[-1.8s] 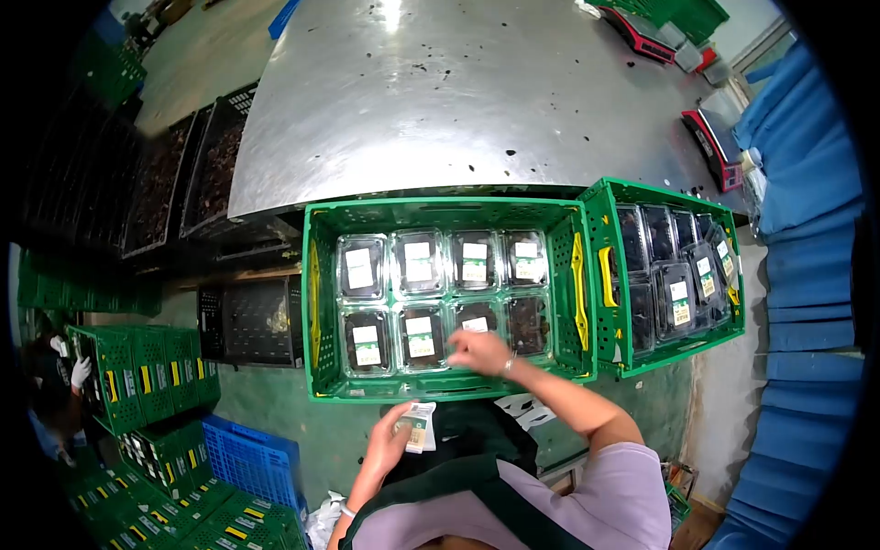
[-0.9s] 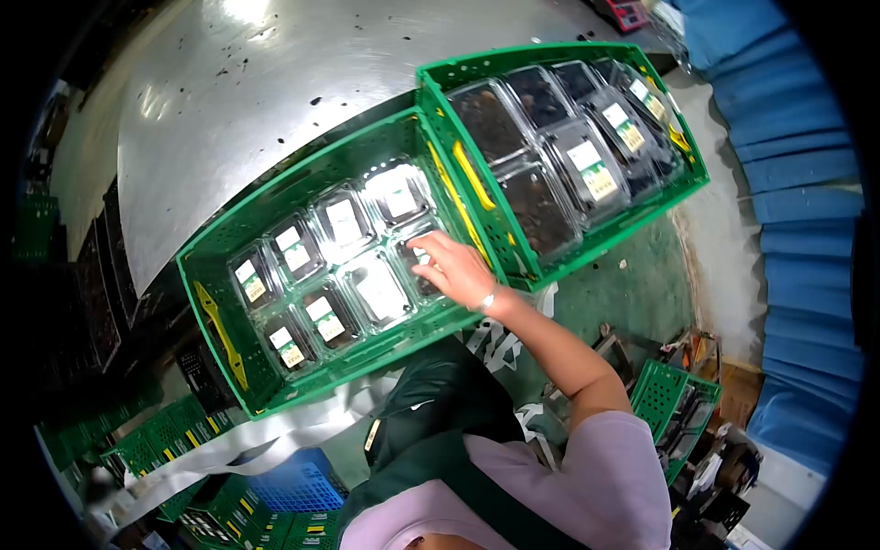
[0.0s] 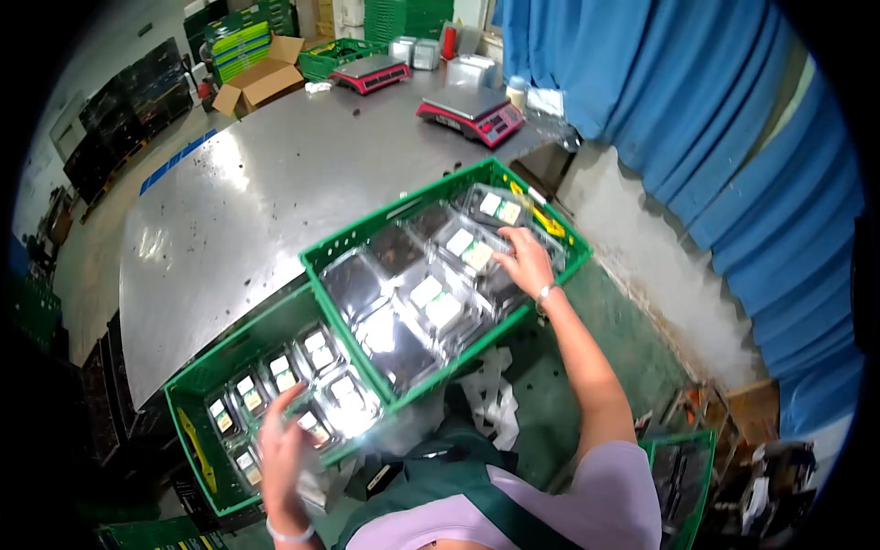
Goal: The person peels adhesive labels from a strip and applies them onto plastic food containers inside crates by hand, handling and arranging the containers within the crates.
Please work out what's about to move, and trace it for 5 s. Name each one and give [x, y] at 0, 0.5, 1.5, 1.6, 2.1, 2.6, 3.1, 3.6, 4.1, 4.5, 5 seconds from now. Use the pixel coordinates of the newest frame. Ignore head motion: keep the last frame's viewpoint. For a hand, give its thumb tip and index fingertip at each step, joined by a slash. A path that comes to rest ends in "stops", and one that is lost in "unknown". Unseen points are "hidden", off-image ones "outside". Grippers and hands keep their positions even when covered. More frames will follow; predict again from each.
strip of adhesive labels: [316, 481] [408, 337] [158, 446] [168, 441] [272, 414] [337, 416] [326, 446] [311, 527] [323, 519] [325, 471] [321, 449]
labelled clear food container: [436, 301] [467, 269] [216, 404] [235, 413] [210, 413] stops
labelled clear food container: [469, 249] hidden hidden hidden [238, 393] stops
labelled clear food container: [498, 208] [497, 220] [299, 356] [287, 369] [277, 371] [277, 371] [277, 371] [277, 371] [268, 365] [273, 373] [273, 373]
clear container of dark food: [393, 249] [393, 249] [393, 249] [393, 249] [393, 249] [393, 249] [408, 257] [264, 324] [267, 450] stops
clear container of dark food: [432, 221] [432, 221] [432, 221] [432, 221] [432, 221] [432, 221] [356, 253] [244, 307] [232, 466] stops
clear container of dark food: [475, 203] [475, 203] [475, 203] [475, 203] [475, 203] [475, 203] [475, 203] [475, 203] [475, 203] [484, 210] [438, 212]
left hand: [296, 423]/[292, 389] [444, 247]/[426, 256] [184, 420]/[170, 420] [188, 414]/[176, 410] [272, 361]/[274, 364] [331, 384]/[332, 384] [312, 418]/[313, 417] [290, 512]/[291, 509] [300, 509]/[299, 507] [299, 448]/[296, 446] [318, 380]/[315, 371]
right hand: [493, 260]/[500, 237] [508, 220]/[517, 203] [288, 340]/[287, 316] [277, 353]/[281, 329] [374, 240]/[377, 243] [396, 239]/[393, 217] [399, 235]/[406, 218] [219, 278]/[224, 269] [219, 391]/[210, 374] [487, 210]/[507, 202] [456, 215]/[464, 209]

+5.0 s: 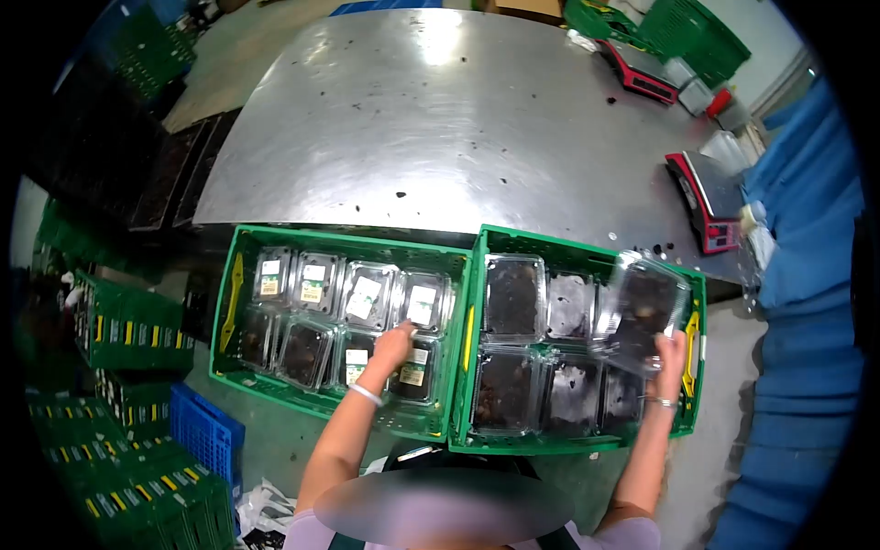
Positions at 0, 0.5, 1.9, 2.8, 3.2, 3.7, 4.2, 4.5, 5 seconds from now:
strip of adhesive labels: [361, 414] [370, 389] [319, 432] [247, 504] [241, 483] [281, 448] [317, 428] [305, 451] [298, 460]
clear container of dark food: [642, 311] [417, 306] [424, 302] stops
clear container of dark food: [513, 297] [513, 297] [337, 372] [343, 367] stops
clear container of dark food: [505, 390] [505, 390] [489, 377] [405, 366] stops
white and green label: hidden hidden hidden hidden hidden hidden [324, 402] [408, 369] [404, 366]
left hand: [403, 339]/[406, 326] [388, 313]/[383, 299] [304, 388]/[323, 383] [240, 496]/[242, 491] [238, 471]/[240, 473] [284, 458]/[284, 442] [312, 442]/[314, 432] [300, 458]/[304, 446] [296, 461]/[298, 455]
right hand: [656, 337]/[664, 335] [538, 302]/[556, 292] [522, 367]/[544, 367] [238, 496]/[243, 487] [236, 475]/[242, 469] [419, 307]/[429, 283] [324, 395]/[334, 389] [405, 366]/[411, 347] [315, 373]/[321, 365]

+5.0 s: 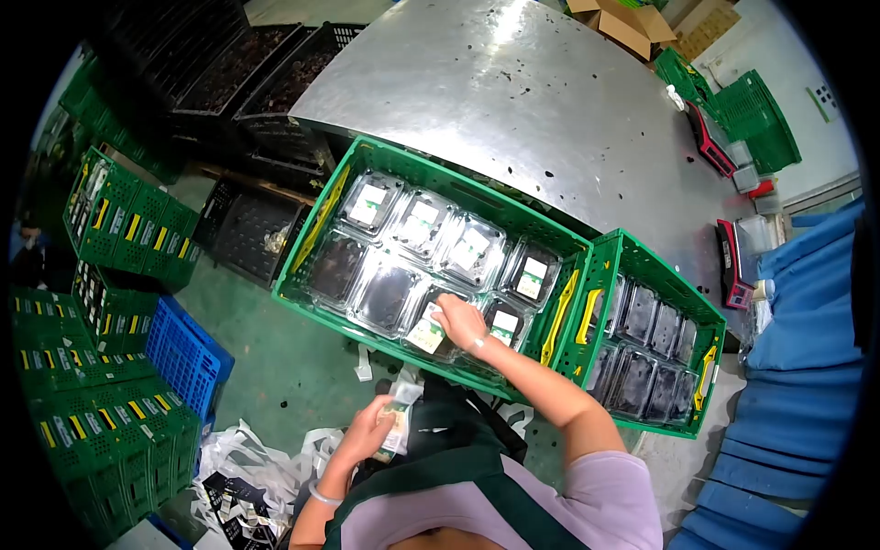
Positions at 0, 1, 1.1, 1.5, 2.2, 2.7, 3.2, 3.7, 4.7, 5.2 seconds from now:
strip of adhesive labels: [399, 417] [364, 414] [359, 412] [361, 408] [446, 453] [533, 457] [617, 467] [541, 485] [457, 510] [457, 520]
white and green label: hidden hidden hidden hidden [642, 365] [600, 301] stops
white and green label: hidden hidden hidden hidden hidden hidden [633, 364] [592, 409] [568, 389] [562, 395]
left hand: [398, 417]/[397, 411] [356, 414]/[359, 401] [352, 407]/[352, 395] [350, 432]/[350, 414] [436, 456]/[444, 444] [534, 453]/[536, 440] [613, 475]/[611, 457] [535, 492]/[532, 492] [455, 516]/[453, 505] [455, 524]/[441, 510]
right hand: [434, 320]/[443, 312] [361, 360]/[370, 344] [353, 396]/[363, 390] [339, 276]/[340, 248] [651, 357]/[657, 355] [602, 311]/[610, 284] [653, 390]/[649, 385] [602, 415]/[607, 416] [590, 394]/[585, 397] [588, 392]/[582, 389]

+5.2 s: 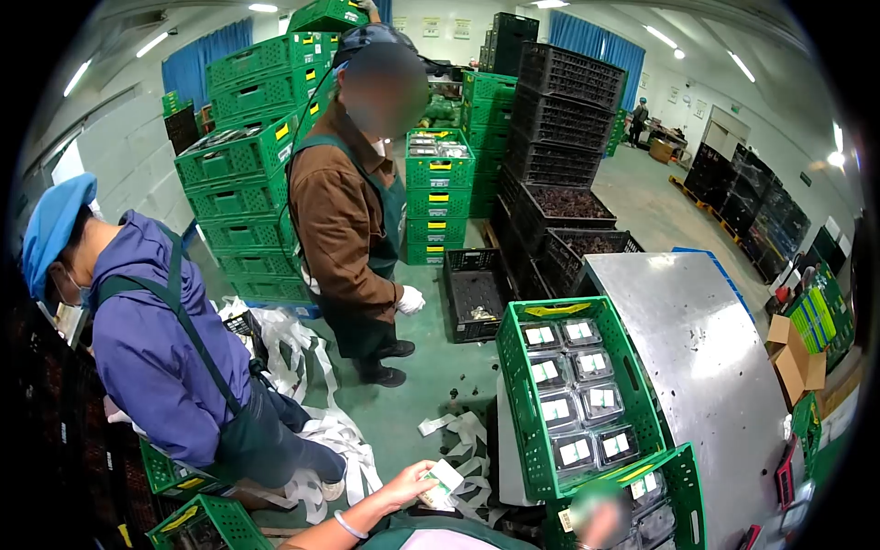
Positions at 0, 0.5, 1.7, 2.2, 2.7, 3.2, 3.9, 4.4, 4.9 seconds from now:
strip of adhesive labels: [440, 485] [434, 500] outside outside outside outside outside outside outside
white and green label: [569, 518] [569, 520] [656, 523] [654, 524] [654, 524] [654, 524] [654, 524] [654, 524] hidden
left hand: [439, 483]/[444, 468] [431, 493]/[441, 484] outside outside outside outside outside outside outside
right hand: [603, 503]/[599, 503] [594, 508]/[599, 505] [659, 535]/[680, 521] outside outside outside outside outside outside

